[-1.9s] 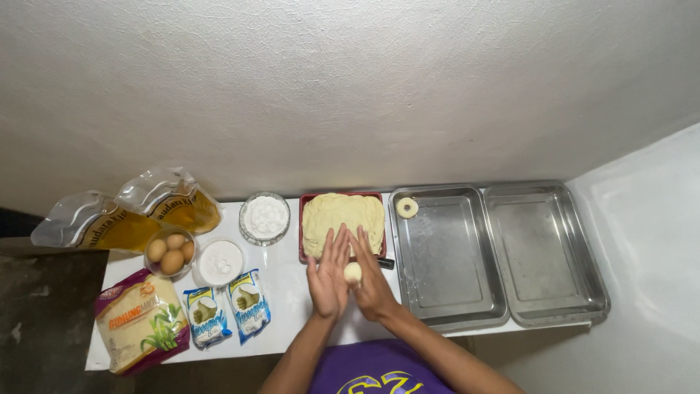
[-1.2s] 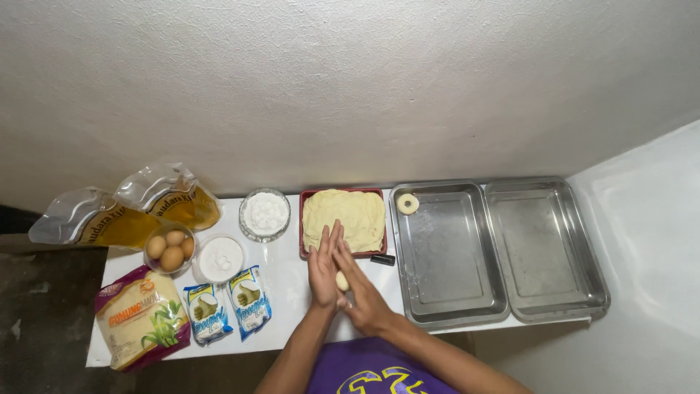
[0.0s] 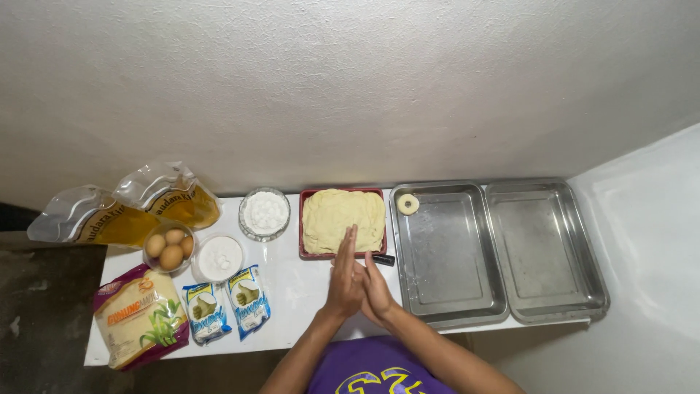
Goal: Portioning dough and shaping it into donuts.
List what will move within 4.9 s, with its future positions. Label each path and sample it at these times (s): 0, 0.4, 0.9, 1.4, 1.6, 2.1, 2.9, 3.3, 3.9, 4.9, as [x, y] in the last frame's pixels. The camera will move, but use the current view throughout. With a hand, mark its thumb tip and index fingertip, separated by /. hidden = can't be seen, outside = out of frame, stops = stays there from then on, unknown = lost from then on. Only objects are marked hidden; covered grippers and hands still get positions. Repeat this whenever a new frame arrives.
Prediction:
small piece of dough: [353, 265] [361, 260] hidden hidden hidden hidden [345, 277] [371, 274] [349, 279] [348, 279]
left hand: [358, 266]/[353, 231] [358, 265]/[364, 245] [335, 249]/[348, 230] [324, 245]/[343, 224] [346, 258]/[367, 240] [329, 244]/[352, 225] [313, 248]/[323, 231] [297, 260]/[299, 249] [320, 274]/[324, 267] [351, 291]/[344, 268]
right hand: [370, 252]/[337, 255] [368, 244]/[361, 215] [335, 309]/[334, 257] [337, 310]/[334, 260] [331, 308]/[328, 259] [330, 315]/[331, 263] [341, 281]/[336, 268] [361, 283]/[363, 266] [354, 292]/[350, 267] [347, 311]/[349, 272]

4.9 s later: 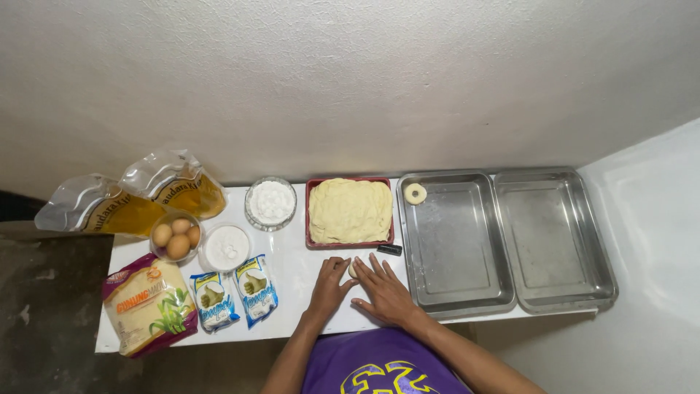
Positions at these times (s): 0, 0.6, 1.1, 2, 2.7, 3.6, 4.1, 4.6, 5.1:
left hand: [357, 282]/[350, 259] [350, 281]/[348, 261] [339, 295]/[352, 272] [346, 298]/[354, 276] [348, 295]/[356, 275] [345, 289]/[352, 271] [347, 288]/[350, 273] [339, 293]/[344, 271] [340, 291]/[350, 274]

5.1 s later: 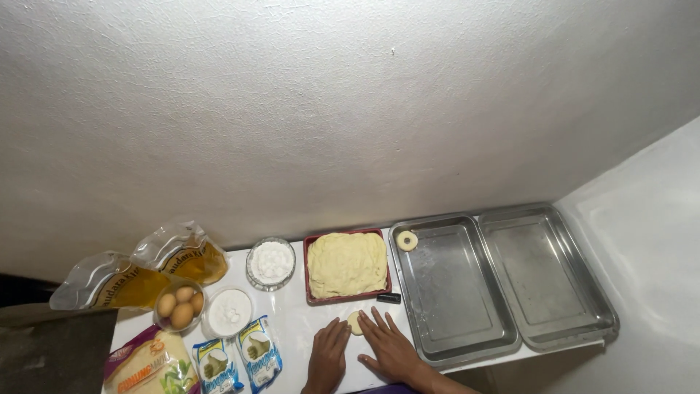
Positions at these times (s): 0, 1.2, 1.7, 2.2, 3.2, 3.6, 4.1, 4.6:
left hand: [339, 346]/[347, 327] [346, 345]/[353, 323] [348, 343]/[354, 324] [343, 342]/[347, 319] [352, 331]/[350, 315] stops
right hand: [360, 358]/[361, 318] [362, 353]/[360, 317] [363, 351]/[358, 318] [360, 326]/[357, 306] [354, 326]/[356, 315] [370, 326]/[366, 311] [353, 355]/[354, 315] [351, 352]/[350, 313]

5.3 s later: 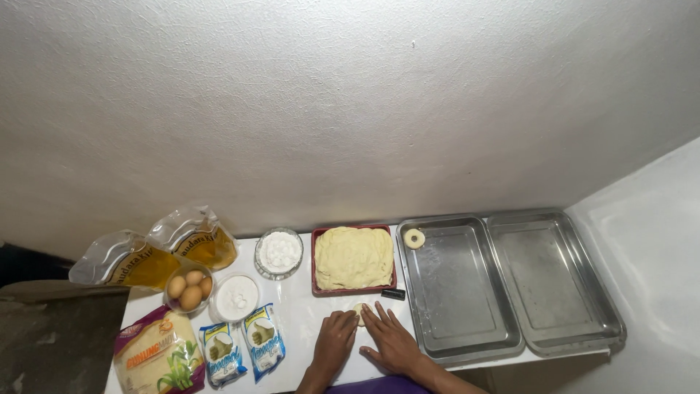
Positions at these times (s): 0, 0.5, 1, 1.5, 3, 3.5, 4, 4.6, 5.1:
left hand: [355, 330]/[357, 316] [353, 334]/[359, 320] [349, 338]/[354, 319] [347, 337]/[354, 316] [339, 311]/[328, 290] [327, 294]/[307, 275] [326, 293]/[309, 271] [341, 321]/[344, 304] [348, 338]/[352, 315]
right hand: [361, 350]/[364, 311] [362, 352]/[364, 313] [356, 347]/[358, 310] [359, 335]/[362, 301] [376, 292]/[367, 296] [375, 291]/[366, 294] [374, 291]/[367, 291] [377, 316]/[369, 303] [363, 342]/[357, 311]

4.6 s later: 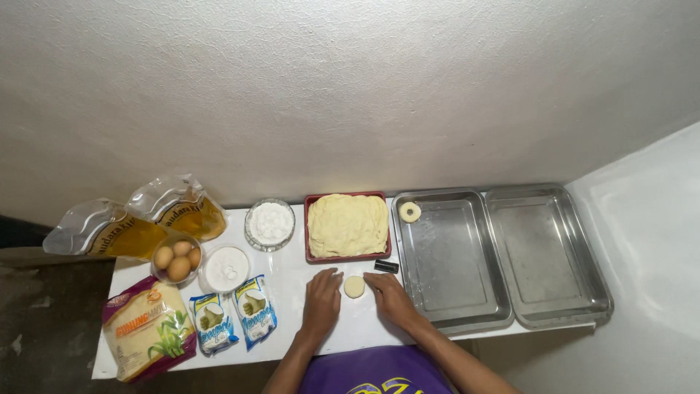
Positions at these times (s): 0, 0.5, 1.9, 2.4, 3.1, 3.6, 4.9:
left hand: [336, 291]/[340, 275] [343, 308]/[348, 286] [352, 298]/[348, 279] [352, 299]/[346, 275] [350, 299]/[343, 278] [356, 304]/[355, 273] [343, 299]/[347, 280]
right hand: [373, 286]/[365, 274] [358, 311]/[353, 281] [359, 312]/[358, 280] [359, 313]/[358, 280] [365, 290]/[362, 268] [366, 287]/[361, 278] [363, 301]/[358, 290]

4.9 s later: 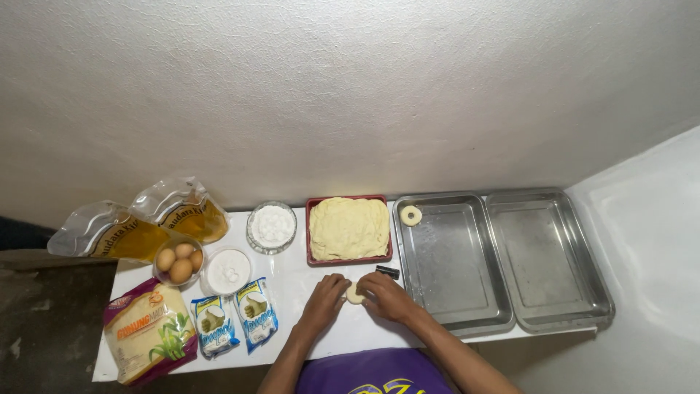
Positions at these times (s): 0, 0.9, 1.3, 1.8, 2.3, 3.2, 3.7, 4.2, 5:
left hand: [344, 301]/[349, 282] [352, 306]/[348, 284] [353, 308]/[348, 283] [360, 315]/[359, 289] [359, 312]/[362, 285] [358, 315]/[360, 285] [355, 318]/[361, 290] [349, 320]/[351, 294] [346, 324]/[352, 299]
right hand: [365, 303]/[359, 292] [351, 322]/[348, 287] [354, 322]/[348, 290] [387, 287]/[376, 277] [375, 296]/[371, 289] [369, 303]/[366, 297] [374, 296]/[368, 288] [360, 315]/[357, 284] [359, 314]/[355, 284]

